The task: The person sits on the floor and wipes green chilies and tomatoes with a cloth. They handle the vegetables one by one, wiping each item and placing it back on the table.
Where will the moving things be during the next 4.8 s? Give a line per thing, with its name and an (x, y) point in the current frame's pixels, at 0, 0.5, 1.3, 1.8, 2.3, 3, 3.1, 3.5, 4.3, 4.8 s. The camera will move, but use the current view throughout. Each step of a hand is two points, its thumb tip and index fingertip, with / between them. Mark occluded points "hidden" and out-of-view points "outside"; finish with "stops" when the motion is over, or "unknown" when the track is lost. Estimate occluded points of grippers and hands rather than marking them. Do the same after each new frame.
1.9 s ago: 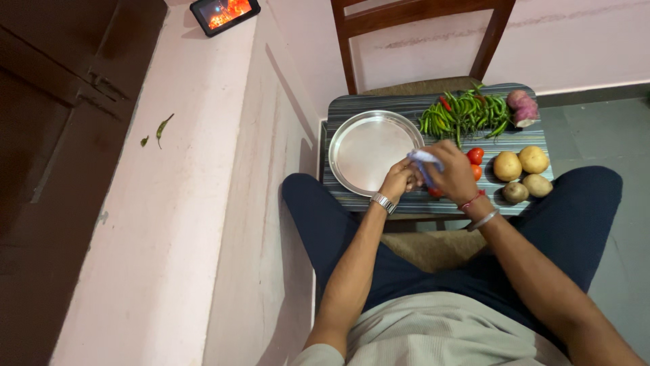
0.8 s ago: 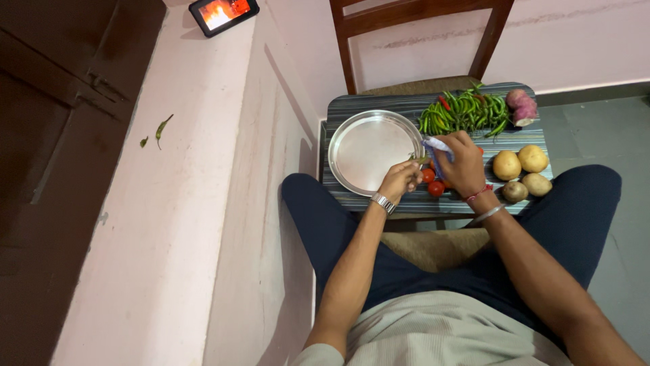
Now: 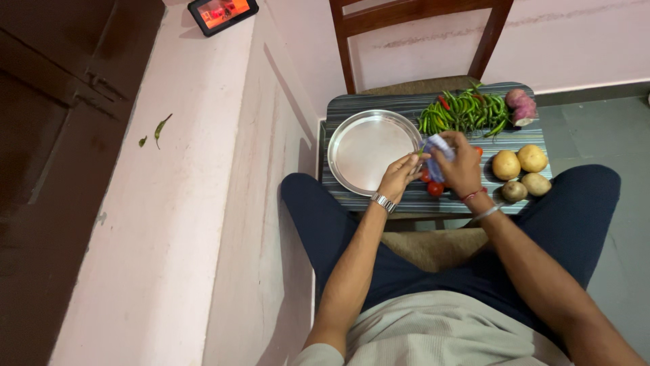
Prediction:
blue and white checked cloth: (437, 155) (413, 171) (406, 167) (371, 157) (437, 160) (450, 154) (450, 155) (430, 169) (431, 165) (434, 163)
left hand: (414, 158)/(426, 157) (415, 160)/(416, 158) (406, 156)/(409, 156) (367, 152)/(371, 146) (400, 163)/(406, 153) (401, 161)/(398, 157) (399, 161)/(396, 152) (412, 162)/(411, 156) (414, 163)/(407, 148) (422, 174)/(415, 152)
right hand: (434, 149)/(442, 134) (420, 156)/(424, 151) (471, 101)/(478, 96) (451, 114)/(457, 116) (438, 150)/(436, 144) (448, 144)/(445, 142) (448, 146)/(445, 143) (427, 159)/(426, 154) (428, 162)/(425, 151) (430, 162)/(430, 151)

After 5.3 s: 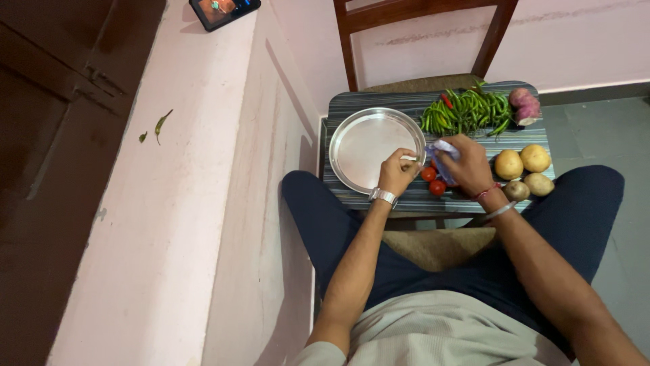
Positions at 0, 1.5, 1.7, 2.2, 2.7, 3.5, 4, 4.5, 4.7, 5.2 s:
blue and white checked cloth: (442, 158) (425, 168) (422, 168) (415, 163) (415, 161) (407, 162) (406, 148) (446, 126) (443, 131) (434, 139)
small green chili: (417, 161) (422, 155) (420, 154) (422, 151) (445, 144) hidden hidden hidden hidden hidden
left hand: (419, 164)/(415, 156) (420, 162)/(424, 158) (419, 159)/(421, 156) (420, 158)/(417, 151) (417, 160)/(417, 149) (407, 159)/(407, 151) (398, 150)/(375, 127) (402, 169)/(395, 166) (408, 171)/(405, 169) (404, 161)/(401, 161)
right hand: (438, 154)/(438, 143) (431, 151)/(430, 140) (434, 146)/(428, 139) (425, 156)/(423, 156) (448, 142)/(447, 140) (472, 97)/(476, 96) (427, 116)/(431, 115) (449, 127)/(448, 124) (445, 130)/(445, 127) (436, 138)/(436, 134)

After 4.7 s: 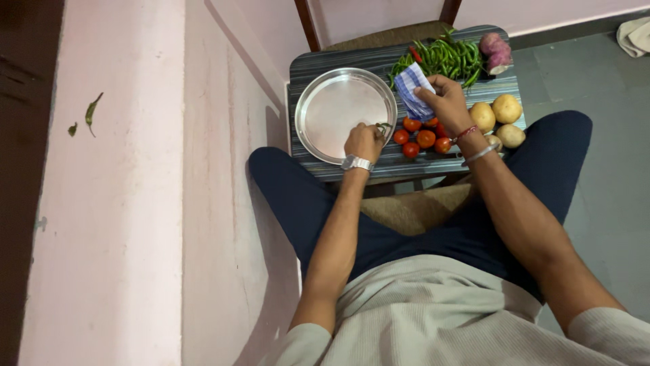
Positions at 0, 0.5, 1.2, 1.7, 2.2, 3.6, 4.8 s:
blue and white checked cloth: (414, 91) (406, 101) (396, 110) (393, 113) (390, 120) (387, 126) (405, 106)
small green chili: (377, 130) (378, 123) (385, 121) (389, 124) hidden hidden (382, 116)
left hand: (382, 137)/(379, 136) (377, 127)/(374, 128) (380, 122)/(382, 116) (384, 126)/(390, 122) (376, 119)/(380, 121) (382, 127)/(385, 133) (382, 122)/(386, 119)
right hand: (417, 91)/(417, 87) (408, 100)/(408, 96) (397, 110)/(399, 97) (393, 115)/(394, 103) (388, 119)/(392, 106) (388, 126)/(384, 112) (401, 107)/(405, 93)

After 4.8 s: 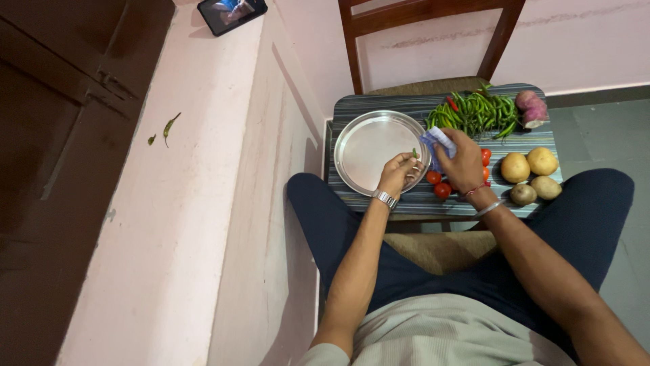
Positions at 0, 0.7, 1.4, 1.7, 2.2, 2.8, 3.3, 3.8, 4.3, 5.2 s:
blue and white checked cloth: (439, 145) (415, 169) (410, 168) (411, 171) (394, 155) (440, 146) (428, 152) (422, 162) (420, 160) (424, 156)
small green chili: (414, 154) (422, 154) (487, 128) hidden hidden hidden hidden hidden hidden hidden
small yellowish-green chili: hidden hidden hidden hidden (400, 178) (402, 172) (402, 168) (405, 165) hidden hidden
left hand: (414, 159)/(418, 157) (419, 159)/(415, 156) (408, 162)/(409, 155) (410, 165)/(411, 158) (388, 156)/(385, 142) (407, 179)/(395, 177) (404, 168)/(397, 174) (415, 165)/(412, 160) (410, 162)/(413, 159) (411, 159)/(415, 157)
right hand: (435, 146)/(440, 134) (419, 158)/(421, 152) (474, 124)/(479, 121) (463, 128)/(464, 126) (469, 120)/(470, 115) (441, 146)/(446, 137) (428, 152)/(432, 142) (422, 161)/(425, 150) (422, 160)/(421, 150) (425, 156)/(426, 145)

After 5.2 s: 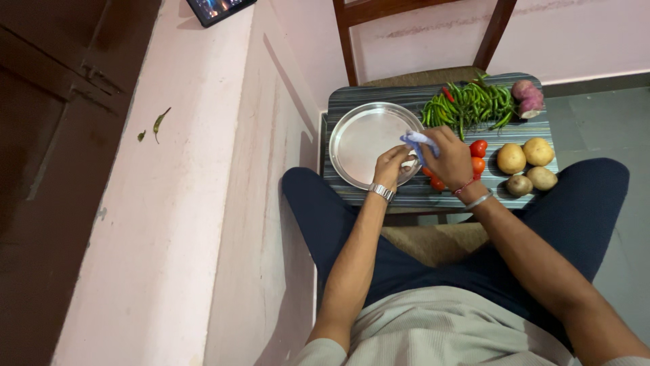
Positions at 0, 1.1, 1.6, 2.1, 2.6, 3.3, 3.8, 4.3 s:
blue and white checked cloth: (419, 145) (418, 147) (420, 152) (418, 155) (414, 155) (409, 158) (411, 159) (408, 153)
small yellowish-green chili: hidden (403, 145) (405, 140) (404, 138) (419, 138) (438, 118) hidden hidden
left hand: (407, 149)/(411, 147) (400, 143)/(404, 142) (401, 144)/(406, 141) (400, 144)/(404, 141) (414, 148)/(419, 140) (411, 143)/(412, 137) (410, 146)/(414, 142) (387, 138)/(389, 125)
right hand: (421, 145)/(422, 134) (417, 146)/(415, 133) (418, 151)/(416, 139) (417, 153)/(414, 140) (412, 148)/(426, 133) (440, 119)/(441, 114) (473, 88)/(480, 90) (426, 140)/(421, 133)

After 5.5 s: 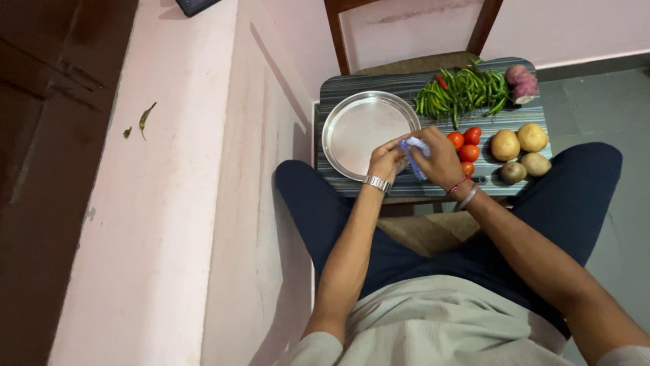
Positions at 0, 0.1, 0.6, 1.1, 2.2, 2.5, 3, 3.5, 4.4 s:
blue and white checked cloth: (414, 155) (419, 149) (417, 149) (418, 148) (431, 149) (453, 167) (500, 191) (450, 196) (417, 140)
small red chili: hidden hidden hidden hidden (410, 141) (389, 157) (381, 174) (397, 160) (399, 133)
left hand: (405, 147)/(409, 137) (405, 146)/(408, 138) (404, 143)/(409, 140) (410, 146)/(414, 149) (408, 144)/(413, 143) (388, 160)/(386, 155) (380, 177)/(379, 171) (399, 163)/(399, 156) (400, 137)/(399, 134)
right hand: (411, 150)/(413, 139) (416, 142)/(417, 132) (414, 145)/(410, 136) (416, 146)/(412, 136) (426, 143)/(426, 133) (450, 162)/(451, 151) (501, 177)/(508, 169) (443, 190)/(444, 178) (415, 135)/(413, 124)

